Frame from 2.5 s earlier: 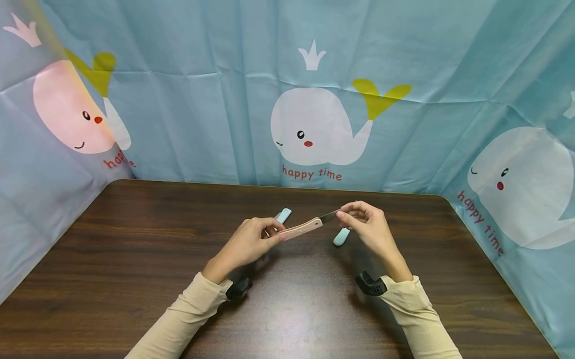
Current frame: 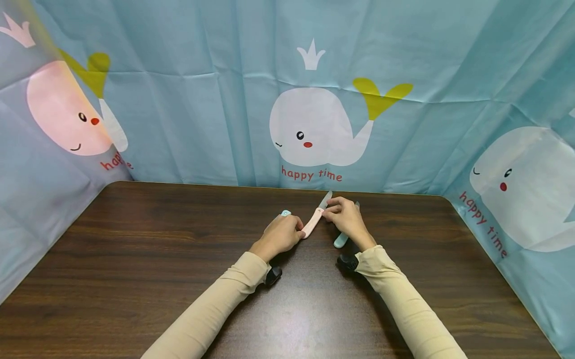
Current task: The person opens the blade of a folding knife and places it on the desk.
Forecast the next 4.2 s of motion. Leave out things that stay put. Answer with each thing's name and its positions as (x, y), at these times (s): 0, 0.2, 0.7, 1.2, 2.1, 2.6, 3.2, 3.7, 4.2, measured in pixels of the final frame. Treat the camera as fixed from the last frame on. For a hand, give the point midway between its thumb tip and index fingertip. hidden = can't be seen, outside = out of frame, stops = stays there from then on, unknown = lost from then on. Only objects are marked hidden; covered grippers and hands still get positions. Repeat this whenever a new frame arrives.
light blue folding knife: (282, 216) (282, 216) (282, 216) (282, 216) (275, 225) (278, 228) (280, 229) (284, 231) (290, 230)
left hand: (298, 235) (299, 235) (292, 229) (281, 227) (263, 233) (262, 239) (262, 235) (266, 237) (272, 233)
right hand: (320, 208) (320, 209) (316, 208) (302, 208) (281, 216) (282, 219) (286, 226) (292, 230) (300, 233)

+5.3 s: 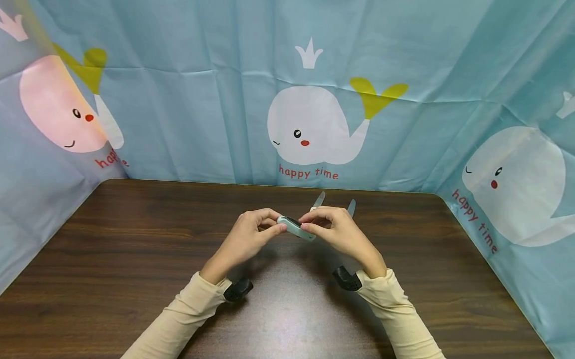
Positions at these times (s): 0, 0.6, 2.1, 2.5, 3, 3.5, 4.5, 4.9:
light blue folding knife: (296, 228) (299, 234) (295, 233) (295, 236) (288, 232) (287, 232) (285, 228) (282, 221)
left hand: (280, 229) (284, 235) (280, 235) (282, 240) (275, 235) (274, 234) (271, 228) (269, 223)
right hand: (295, 227) (290, 232) (292, 226) (291, 228) (304, 220) (300, 220) (310, 220) (314, 214)

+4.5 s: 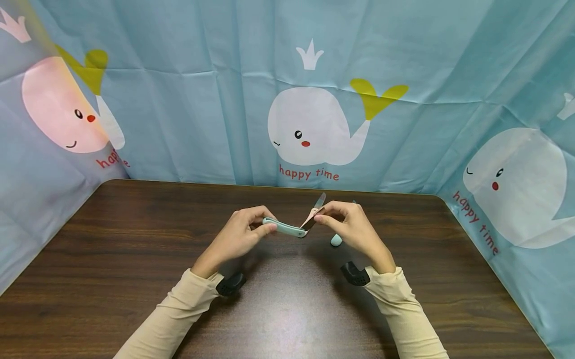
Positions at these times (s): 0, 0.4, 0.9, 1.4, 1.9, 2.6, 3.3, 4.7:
light blue folding knife: (285, 228) (283, 222) (282, 222) (280, 227) (281, 229) (281, 228) (279, 218) (285, 222)
right hand: (310, 220) (314, 215) (311, 216) (306, 218) (306, 218) (306, 222) (317, 215) (322, 210)

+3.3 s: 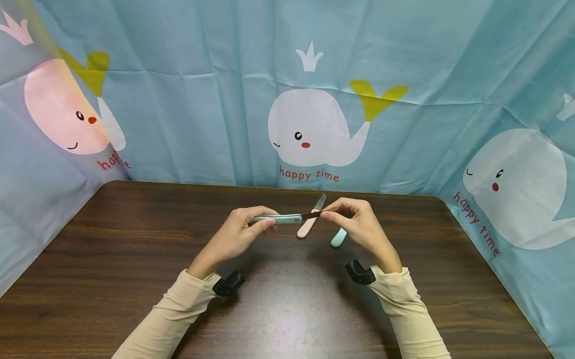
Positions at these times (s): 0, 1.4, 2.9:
left hand: (272, 222) (266, 229) (256, 222)
right hand: (317, 216) (322, 211) (309, 193)

